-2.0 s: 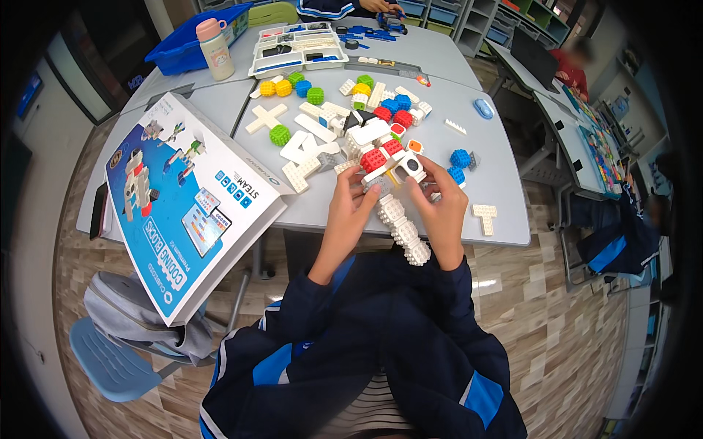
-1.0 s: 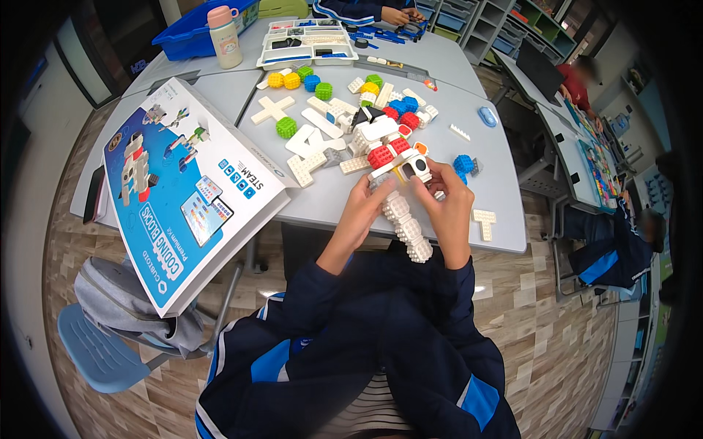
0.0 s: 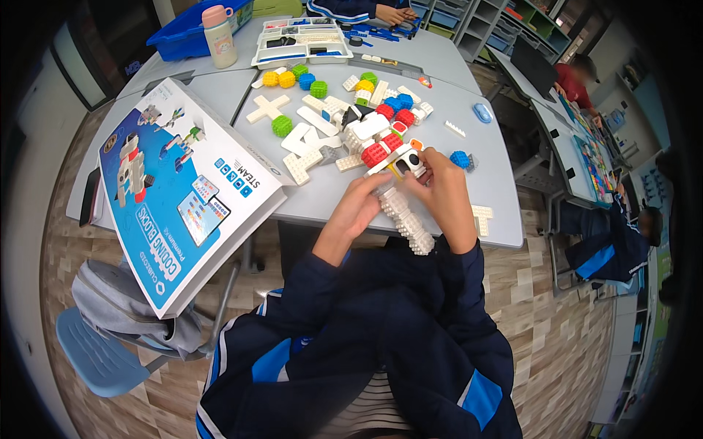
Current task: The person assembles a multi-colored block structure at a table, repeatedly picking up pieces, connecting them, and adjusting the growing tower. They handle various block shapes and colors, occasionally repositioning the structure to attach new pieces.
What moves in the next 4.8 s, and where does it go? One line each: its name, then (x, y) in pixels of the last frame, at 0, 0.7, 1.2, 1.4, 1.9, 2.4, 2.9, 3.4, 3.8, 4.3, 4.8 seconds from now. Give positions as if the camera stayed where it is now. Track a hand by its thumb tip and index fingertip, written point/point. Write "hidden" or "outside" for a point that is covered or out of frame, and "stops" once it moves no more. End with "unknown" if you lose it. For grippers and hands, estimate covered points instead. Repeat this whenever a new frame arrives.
white, red and black block robot: (382, 150) (381, 151) (420, 152) (440, 163) (428, 141) (412, 125) (414, 124) (414, 124) (417, 122) (417, 128) (417, 120)
long white studded block column: (408, 223) (406, 222) (399, 237) (396, 230) (388, 212) (369, 180) (374, 181) hidden hidden hidden hidden
blue studded cube: (459, 159) (459, 159) (459, 159) (459, 159) (459, 159) (459, 159) (459, 159) (459, 159) (459, 159) (463, 159) (413, 178)
left hand: (384, 173)/(395, 169) (383, 177)/(395, 170) (423, 198)/(418, 175) (435, 200)/(428, 172) (420, 179)/(417, 154) (396, 152)/(395, 124) (393, 148)/(375, 117) (385, 147)/(380, 125) (402, 158)/(400, 130) (410, 179)/(406, 149) (434, 153)/(396, 91)
right hand: (407, 177)/(419, 160) (424, 110)/(426, 104) (466, 126)/(432, 131) (491, 142)/(455, 123) (484, 133)/(449, 116) (460, 164)/(471, 152) (453, 163)/(467, 160) (450, 184)/(466, 170) (453, 176)/(468, 166) (457, 157)/(467, 154) (406, 189)/(416, 167)

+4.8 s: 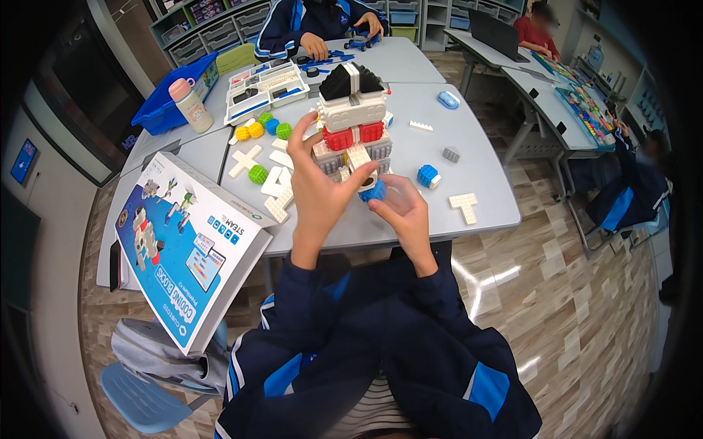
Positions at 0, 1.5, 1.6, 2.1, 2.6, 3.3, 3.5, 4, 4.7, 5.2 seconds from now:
white, red and black block robot: (354, 137) (320, 204) (319, 203) (320, 203) (320, 201) (314, 197) (311, 197) (308, 196) (320, 195) (320, 195)
long white studded block column: hidden (378, 244) (378, 244) (378, 243) (379, 244) (375, 244) (374, 245) (372, 242) (364, 288) (363, 293)
blue studded cube: (372, 191) (374, 204) (374, 204) (373, 204) (372, 204) (366, 207) (361, 206) (356, 203) (366, 200) (367, 197)
left hand: (376, 163)/(322, 120) (322, 225)/(320, 219) (316, 231)/(304, 226) (356, 217)/(352, 188) (354, 219)/(351, 190) (350, 216)/(347, 188) (345, 217)/(343, 188) (342, 214)/(341, 186) (354, 210)/(349, 181) (356, 210)/(353, 182)
right hand: (371, 202)/(379, 178) (369, 212)/(380, 192) (370, 214)/(380, 193) (374, 218)/(378, 190) (373, 218)/(376, 190) (367, 221)/(371, 190) (363, 221)/(368, 189) (357, 219)/(361, 188) (391, 240)/(397, 233) (368, 302)/(365, 287)

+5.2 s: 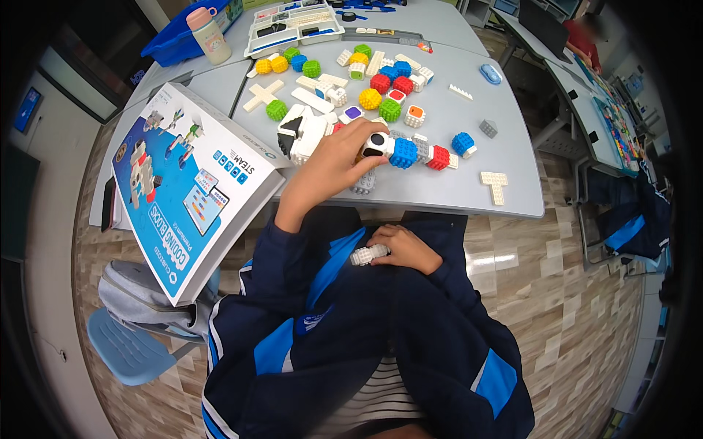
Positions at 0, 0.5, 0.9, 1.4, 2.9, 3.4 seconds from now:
long white studded block column: (371, 254) (379, 237) (395, 228) (422, 208) (415, 190) (429, 193)
left hand: (385, 164)/(386, 133) (381, 165)/(381, 128) (376, 152)/(375, 125) (348, 159)/(340, 136) (378, 201)/(370, 168) (382, 202)/(373, 173)
right hand: (374, 264)/(373, 247) (382, 247)/(383, 229) (396, 235)/(396, 217) (420, 213)/(425, 195) (417, 198)/(419, 180) (428, 205)/(431, 182)

